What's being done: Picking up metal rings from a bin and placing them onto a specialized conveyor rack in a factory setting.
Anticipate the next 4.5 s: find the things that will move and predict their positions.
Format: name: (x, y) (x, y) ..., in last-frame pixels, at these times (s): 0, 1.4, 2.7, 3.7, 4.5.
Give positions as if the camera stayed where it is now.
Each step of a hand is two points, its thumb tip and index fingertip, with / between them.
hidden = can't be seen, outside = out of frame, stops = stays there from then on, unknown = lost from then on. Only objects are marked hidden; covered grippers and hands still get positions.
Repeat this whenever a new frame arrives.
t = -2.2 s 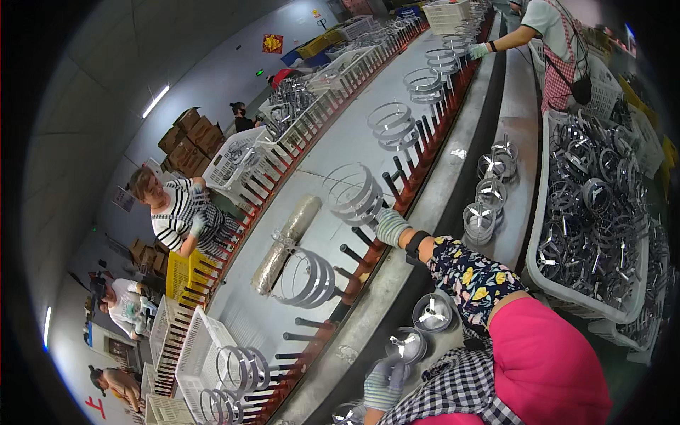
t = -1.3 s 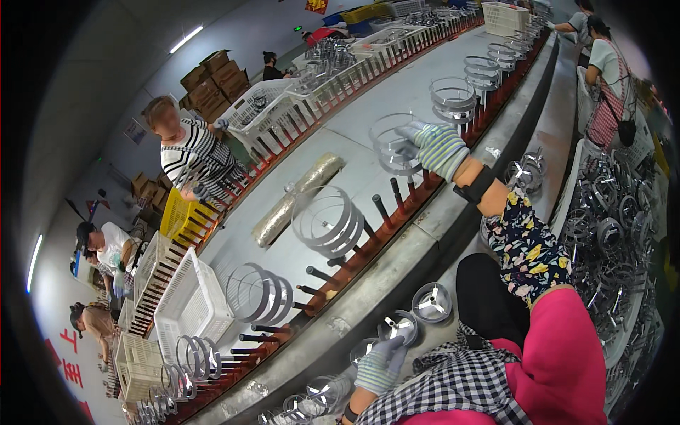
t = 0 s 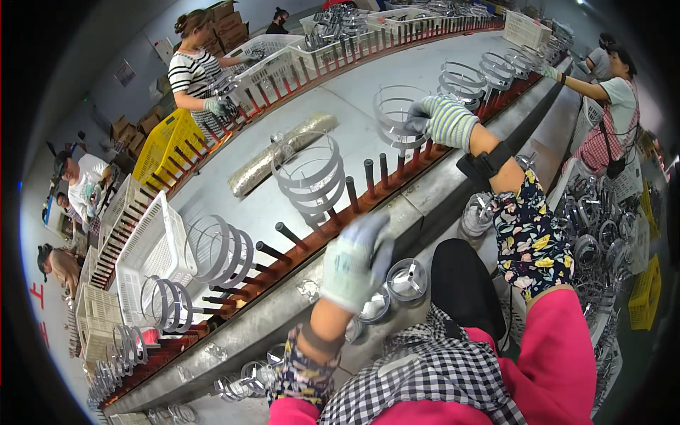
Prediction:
grey metal ring: (402, 104) (296, 182) (281, 203) (281, 203) hidden
left hand: (387, 240)/(385, 216) (275, 185)/(278, 179) (354, 331)/(352, 320) (380, 329)/(377, 320) (377, 344)/(377, 329)
right hand: (408, 125)/(412, 122) (294, 187)/(295, 172) (460, 154)/(456, 151) (436, 115)/(436, 106) (455, 277)/(456, 271)

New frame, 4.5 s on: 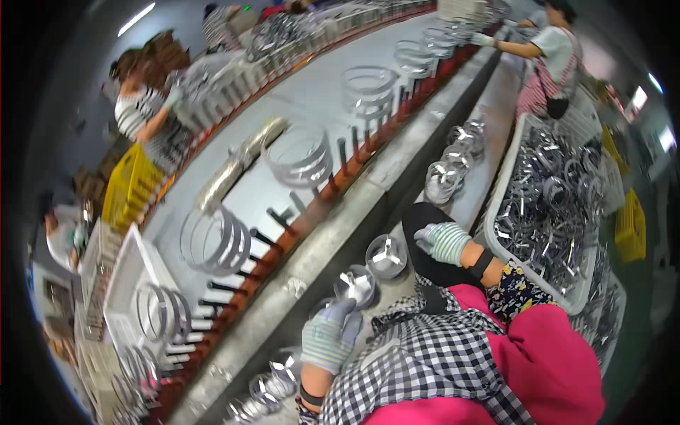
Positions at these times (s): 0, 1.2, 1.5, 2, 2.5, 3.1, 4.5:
metal ring holder with three spokes: (387, 256) (381, 262) (369, 277) (324, 334) (315, 337) (336, 329) (336, 329)
metal ring holder with three spokes: (355, 286) (347, 295) (344, 306) (305, 358) (299, 362) (305, 361) (305, 361)
metal ring holder with three spokes: (324, 312) (324, 312) (324, 312) (288, 369) hidden hidden hidden
left hand: (356, 317)/(352, 303) (360, 289)/(348, 285) (352, 307)/(343, 305) (304, 362)/(295, 360) (296, 371)/(279, 364) (321, 331)/(306, 321) (343, 329)/(339, 319)
right hand: (422, 244)/(423, 239) (373, 251)/(380, 233) (360, 267)/(363, 259) (317, 332)/(317, 321) (317, 348)/(311, 338) (383, 183)/(381, 173) (298, 122)/(288, 106)

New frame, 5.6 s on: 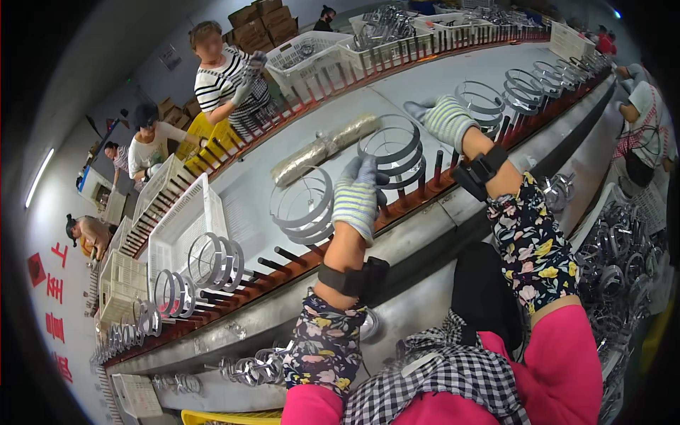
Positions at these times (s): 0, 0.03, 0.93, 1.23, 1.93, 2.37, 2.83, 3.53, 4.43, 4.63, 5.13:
dark metal ring: (388, 139) (385, 141) (322, 188) (285, 210) (216, 252) (216, 252) (216, 252) hidden hidden hidden hidden
left hand: (372, 156)/(375, 160) (368, 157)/(371, 161) (292, 182)/(296, 193) (266, 197)/(270, 209) (209, 239)/(218, 249) (229, 318)/(229, 306) (361, 298)/(357, 286) (383, 299)/(379, 286) (282, 178)/(283, 190) (273, 174)/(275, 192) (233, 196)/(238, 211)
right hand: (407, 107)/(423, 109) (402, 110)/(419, 113) (335, 151)/(351, 150) (307, 164)/(328, 165) (384, 278)/(388, 273) (391, 302)/(388, 292) (413, 312)/(417, 306) (448, 250)/(449, 248) (443, 256)/(444, 250) (445, 258)/(445, 252) unknown

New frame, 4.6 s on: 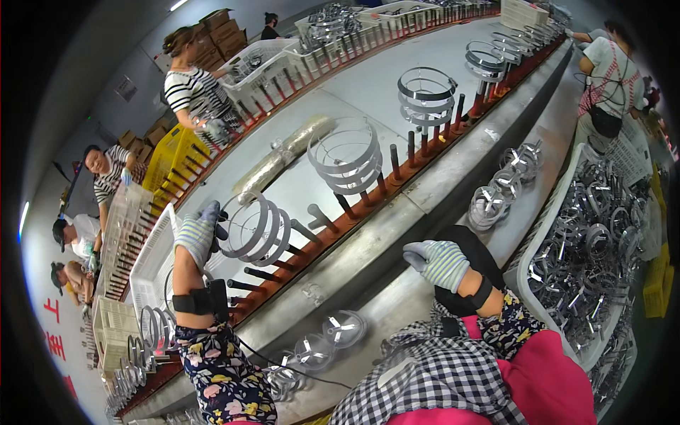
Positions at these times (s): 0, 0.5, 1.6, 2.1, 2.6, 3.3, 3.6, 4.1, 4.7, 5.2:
grey metal ring: (483, 52) (483, 52) (437, 72) (403, 83) (366, 94) (301, 167) (301, 167) (301, 167) hidden hidden
left hand: (216, 201)/(222, 218) (186, 229)/(194, 242) (407, 185)/(407, 165) (394, 100)/(395, 100) (356, 114)/(357, 112) (342, 270)/(340, 258) (350, 316)/(350, 307) (375, 303)/(373, 294) (368, 334)/(365, 326) (405, 298)/(403, 289)

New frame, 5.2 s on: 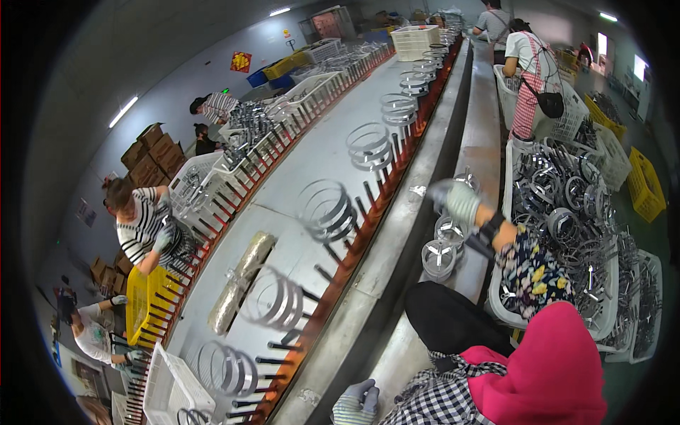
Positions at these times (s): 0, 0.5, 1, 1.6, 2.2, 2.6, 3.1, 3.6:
left hand: (372, 389)/(368, 382) (395, 358)/(393, 351) (392, 364)/(392, 361) (384, 382)/(382, 376) (377, 402)/(377, 395) (379, 413)/(375, 404) (381, 408)/(377, 400) (384, 404)/(381, 395)
right hand: (431, 191)/(432, 197) (418, 99)/(419, 107) (386, 111)/(393, 119) (365, 131)/(375, 143) (365, 160)/(360, 163) (368, 169)/(360, 160) (403, 284)/(408, 281) (406, 303)/(407, 300)

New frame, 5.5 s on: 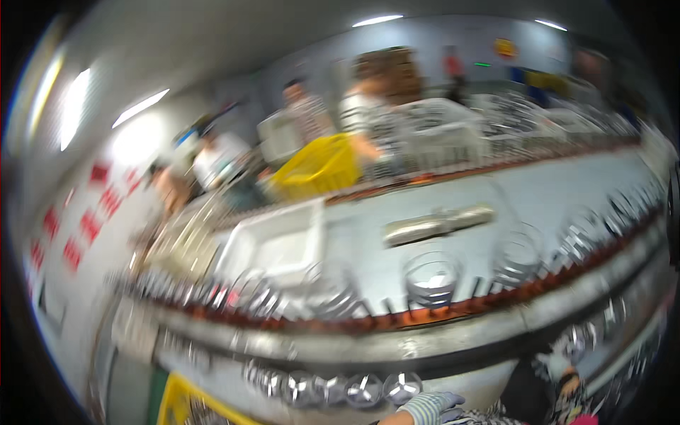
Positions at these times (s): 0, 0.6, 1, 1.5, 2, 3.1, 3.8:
left hand: (456, 409)/(461, 397) (449, 406)/(453, 395) (447, 398)/(450, 386) (428, 397)/(433, 389) (424, 394)/(432, 386) (449, 397)/(451, 388) (459, 398)/(459, 388)
right hand: (540, 359)/(534, 366) (540, 348)/(537, 358) (534, 351)/(533, 363) (590, 290)/(584, 297) (618, 213)/(619, 208) (634, 240)/(633, 238) (626, 195)/(628, 197)

